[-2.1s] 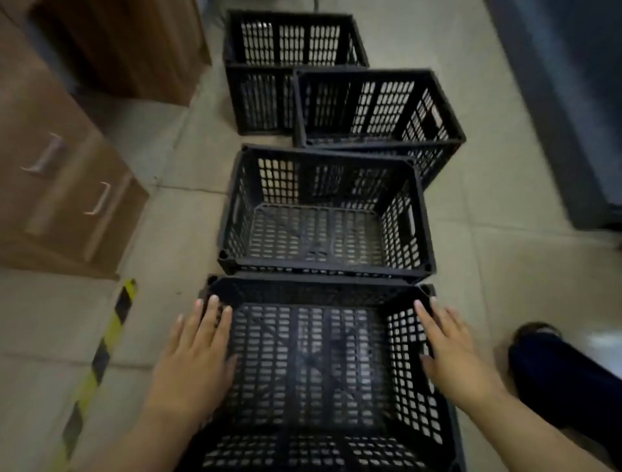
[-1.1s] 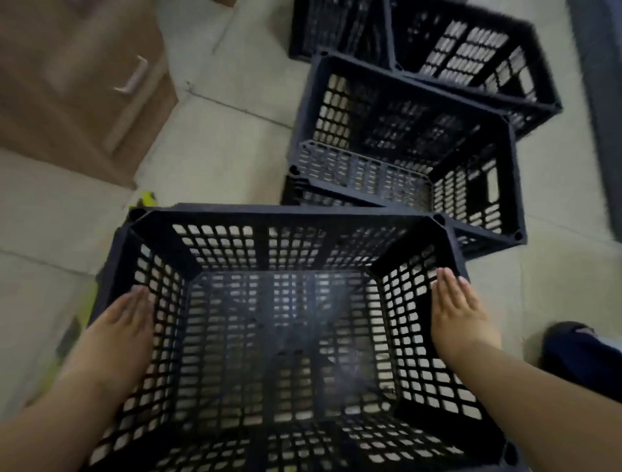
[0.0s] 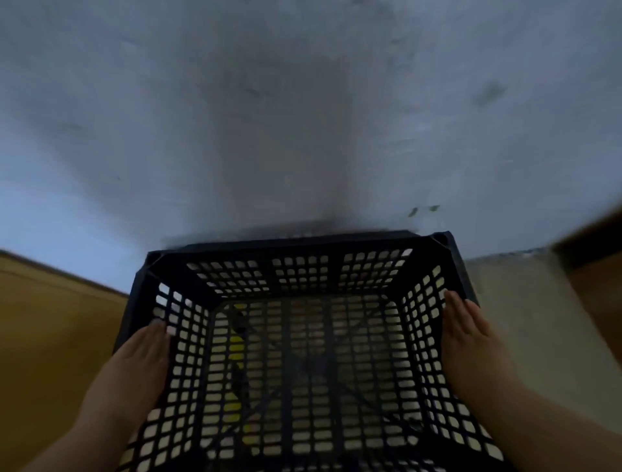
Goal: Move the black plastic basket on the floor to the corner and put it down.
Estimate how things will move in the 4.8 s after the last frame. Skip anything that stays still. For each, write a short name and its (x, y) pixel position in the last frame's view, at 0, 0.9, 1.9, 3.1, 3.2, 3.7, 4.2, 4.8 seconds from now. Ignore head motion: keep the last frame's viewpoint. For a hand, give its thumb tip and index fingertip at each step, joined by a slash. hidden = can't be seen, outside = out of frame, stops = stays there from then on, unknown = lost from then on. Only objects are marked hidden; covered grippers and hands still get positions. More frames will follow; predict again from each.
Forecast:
black plastic basket: (306, 360) (270, 340) stops
left hand: (161, 370)/(177, 329) (267, 343)/(277, 304) unknown
right hand: (444, 353)/(458, 332) (601, 446)/outside unknown

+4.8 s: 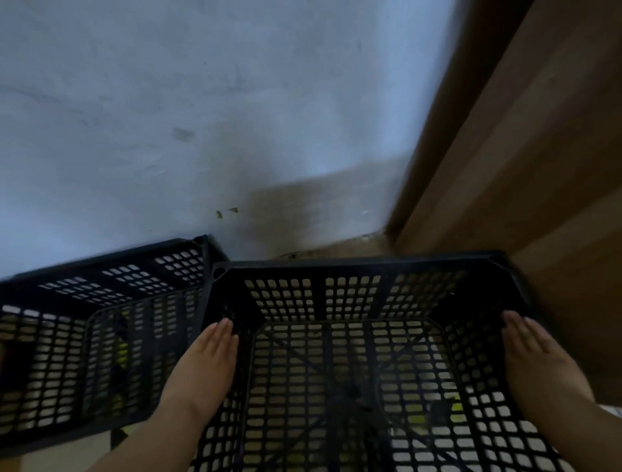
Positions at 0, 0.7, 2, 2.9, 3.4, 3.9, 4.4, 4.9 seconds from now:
black plastic basket: (360, 380) (325, 277) (348, 242) stops
left hand: (229, 361)/(243, 325) (235, 282)/(242, 261) outside outside outside outside outside outside
right hand: (498, 371)/(479, 336) (407, 243)/(401, 223) outside unknown

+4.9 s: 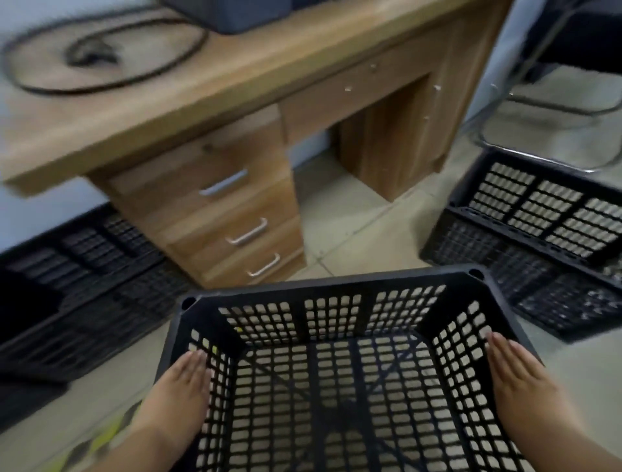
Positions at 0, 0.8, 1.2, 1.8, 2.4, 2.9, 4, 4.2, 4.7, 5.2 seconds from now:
black plastic basket: (345, 389) outside outside outside outside stops
left hand: (210, 390)/(216, 355) outside outside outside outside outside (453, 201)/(469, 170) (483, 174)/(499, 150) (521, 170)/(524, 154) (474, 188)/(481, 180)
right hand: (476, 371)/(492, 364) outside outside outside outside outside outside outside outside outside

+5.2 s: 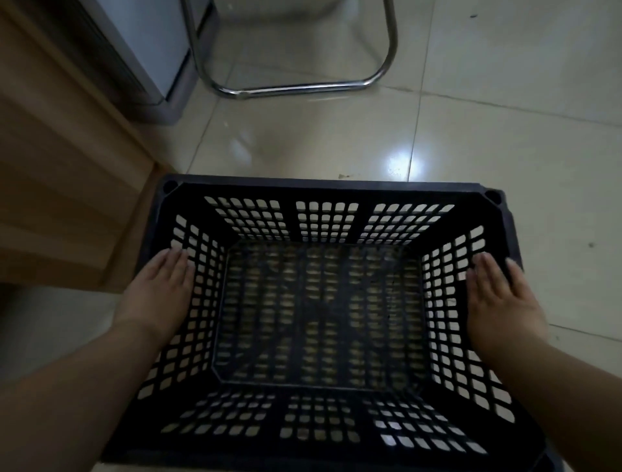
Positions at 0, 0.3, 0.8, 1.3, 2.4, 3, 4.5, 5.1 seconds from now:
black plastic basket: (326, 316) (328, 329) (265, 431) outside hidden hidden hidden hidden
left hand: (184, 289)/(195, 252) (167, 308)/(181, 266) outside unknown
right hand: (468, 302)/(468, 263) (476, 309)/(481, 265) outside/(503, 371) unknown

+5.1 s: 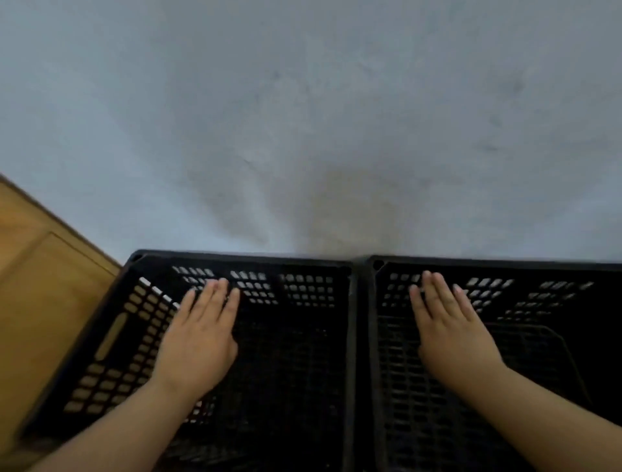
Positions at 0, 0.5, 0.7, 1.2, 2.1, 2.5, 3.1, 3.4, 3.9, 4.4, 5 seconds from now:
black plastic basket: (219, 365) (219, 365) (239, 355) (250, 356) (257, 357) (254, 364) (236, 365) (242, 361) (244, 335) stops
black plastic basket: (501, 365) (501, 365) (501, 365) (501, 365) (501, 365) (501, 365) (501, 365) (501, 365) (501, 365) (501, 365) (521, 385)
left hand: (228, 342)/(224, 307) (102, 354)/(104, 312) (103, 345)/(108, 306) (116, 339)/(121, 297) (116, 341)/(128, 301) (115, 336)/(120, 300) (92, 354)/(110, 303) (80, 359)/(112, 305) (133, 361)/(150, 300) (387, 340)/(388, 289) (391, 337)/(407, 304)
right hand: (429, 335)/(425, 298) (326, 385)/(336, 345) (330, 373)/(339, 337) (342, 354)/(349, 320) (339, 357)/(351, 321) (342, 362)/(345, 326) (308, 360)/(313, 323) (326, 355)/(337, 327) (312, 337)/(329, 298) outside outside

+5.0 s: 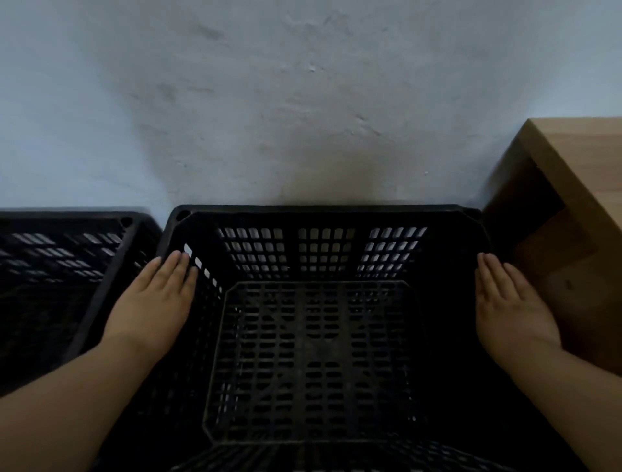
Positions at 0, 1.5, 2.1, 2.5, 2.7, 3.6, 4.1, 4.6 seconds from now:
black plastic basket: (326, 336) hidden hidden outside outside outside outside outside

